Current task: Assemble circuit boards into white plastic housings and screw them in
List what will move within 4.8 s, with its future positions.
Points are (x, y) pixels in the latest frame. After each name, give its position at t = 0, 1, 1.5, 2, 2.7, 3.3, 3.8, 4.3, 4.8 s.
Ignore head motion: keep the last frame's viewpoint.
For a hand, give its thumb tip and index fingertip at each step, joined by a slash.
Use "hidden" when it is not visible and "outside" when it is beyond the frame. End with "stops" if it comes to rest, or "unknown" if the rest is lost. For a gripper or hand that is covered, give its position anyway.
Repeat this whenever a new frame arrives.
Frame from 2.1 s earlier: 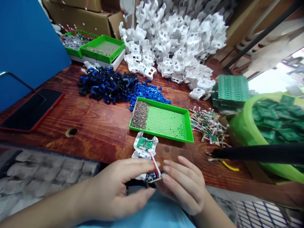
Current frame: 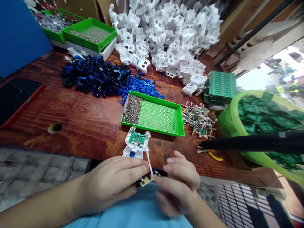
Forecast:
white plastic housing with green board: (136, 146) (136, 146) (136, 146) (136, 146) (136, 146) (136, 146) (136, 150) (142, 157) (144, 162)
small wired circuit board with black bracket: (147, 179) (144, 184) (148, 182) (148, 184) (141, 164) (146, 150) (135, 158) (141, 164) (146, 171)
left hand: (138, 184)/(152, 173) (139, 186)/(150, 175) (137, 186)/(150, 175) (135, 186)/(152, 178) (141, 166)/(150, 158) (123, 152)/(128, 143) (133, 170)/(134, 144) (150, 176)/(146, 161) (152, 187)/(149, 160)
right hand: (163, 187)/(155, 180) (150, 185)/(148, 184) (162, 180)/(161, 177) (161, 180)/(158, 178) (145, 175)/(146, 161) (146, 161)/(150, 147) (139, 168)/(138, 154) (146, 177)/(144, 163) (150, 182)/(148, 171)

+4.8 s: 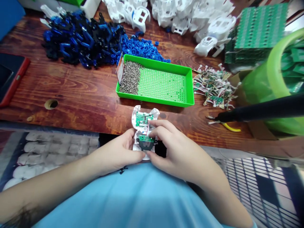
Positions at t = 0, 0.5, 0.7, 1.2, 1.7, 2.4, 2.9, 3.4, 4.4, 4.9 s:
white plastic housing with green board: (144, 132) (137, 126) (135, 126) (135, 124) (138, 126) (140, 131) (139, 133) (142, 126) (143, 122) (143, 122)
small wired circuit board with black bracket: (146, 141) (135, 137) (133, 136) (133, 135) (137, 138) (137, 144) (137, 144) (142, 132) (143, 127) (142, 127)
black electric screwdriver: (268, 109) (268, 109) (268, 109) (268, 109) (268, 109) (268, 109) (268, 109) outside (283, 41) (273, 68)
left hand: (153, 154)/(151, 131) (145, 137)/(144, 117) (141, 135)/(142, 116) (140, 133)/(142, 117) (138, 141)/(142, 119) (137, 145)/(145, 124) (145, 146)/(149, 135) (153, 136)/(151, 129) (153, 130)/(153, 122) (151, 131)/(152, 123)
right hand: (151, 151)/(149, 140) (144, 143)/(139, 132) (141, 143)/(139, 135) (139, 144)/(138, 133) (145, 141)/(143, 136) (142, 147)/(141, 137) (144, 146)/(140, 138) (302, 88)/outside (244, 44)/(230, 53) outside/(287, 26)

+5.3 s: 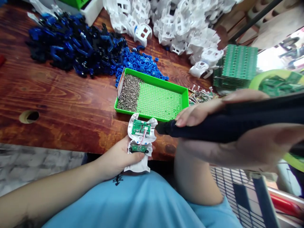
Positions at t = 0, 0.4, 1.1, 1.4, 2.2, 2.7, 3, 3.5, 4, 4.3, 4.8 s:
black electric screwdriver: (255, 117) hidden (244, 127) (265, 80) (250, 79) hidden hidden hidden (267, 122) (263, 81) (258, 82)
left hand: (149, 155)/(149, 144) (150, 154)/(150, 143) (150, 158)/(149, 145) (147, 162)/(150, 146) (149, 158)/(151, 144) (145, 161)/(150, 143) (145, 161)/(150, 144) (144, 160)/(151, 141) (144, 162)/(150, 145) stops

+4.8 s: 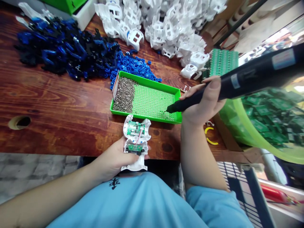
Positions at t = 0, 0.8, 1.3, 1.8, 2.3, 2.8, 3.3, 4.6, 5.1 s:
black electric screwdriver: (236, 82) hidden (207, 164) (247, 118) (247, 82) (247, 86) hidden (196, 101) hidden
left hand: (144, 160)/(147, 143) (140, 162)/(148, 142) (141, 161)/(148, 137) (141, 161)/(146, 143) (143, 159)/(145, 142) (142, 159)/(146, 143) (141, 162)/(145, 143) stops
right hand: (216, 81)/(205, 83) (181, 174)/(208, 139) unknown

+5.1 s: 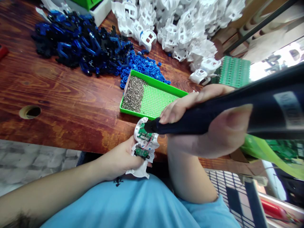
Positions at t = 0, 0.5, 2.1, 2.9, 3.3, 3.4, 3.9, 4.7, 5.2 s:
black electric screwdriver: (233, 113) (256, 108) hidden hidden (264, 112) (277, 95) (263, 88) (259, 89) (266, 103)
left hand: (148, 166)/(151, 147) (149, 166)/(152, 145) (145, 165)/(156, 139) (147, 164)/(155, 136) (148, 164)/(152, 144) stops

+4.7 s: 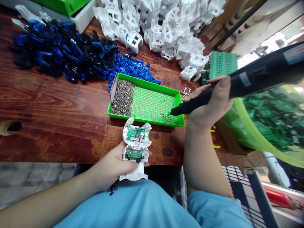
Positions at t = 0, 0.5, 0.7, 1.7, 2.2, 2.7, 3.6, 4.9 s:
white plastic housing with green board: (135, 149) (135, 148) (136, 148) (136, 147) (133, 154) (143, 181) (161, 192) (161, 195)
small wired circuit board with black bracket: (134, 155) (134, 154) (135, 155) (131, 156) (132, 161) (142, 193) hidden hidden
black electric screwdriver: (242, 81) (250, 95) (246, 103) hidden hidden outside stops
left hand: (143, 166)/(146, 145) (142, 168)/(146, 147) (142, 168)/(146, 145) (146, 164)/(147, 136) (140, 174)/(142, 149) (149, 195)/(152, 171) (167, 207)/(171, 186) (151, 205)/(162, 191)
right hand: (223, 80)/(210, 83) (267, 84)/(238, 88) unknown

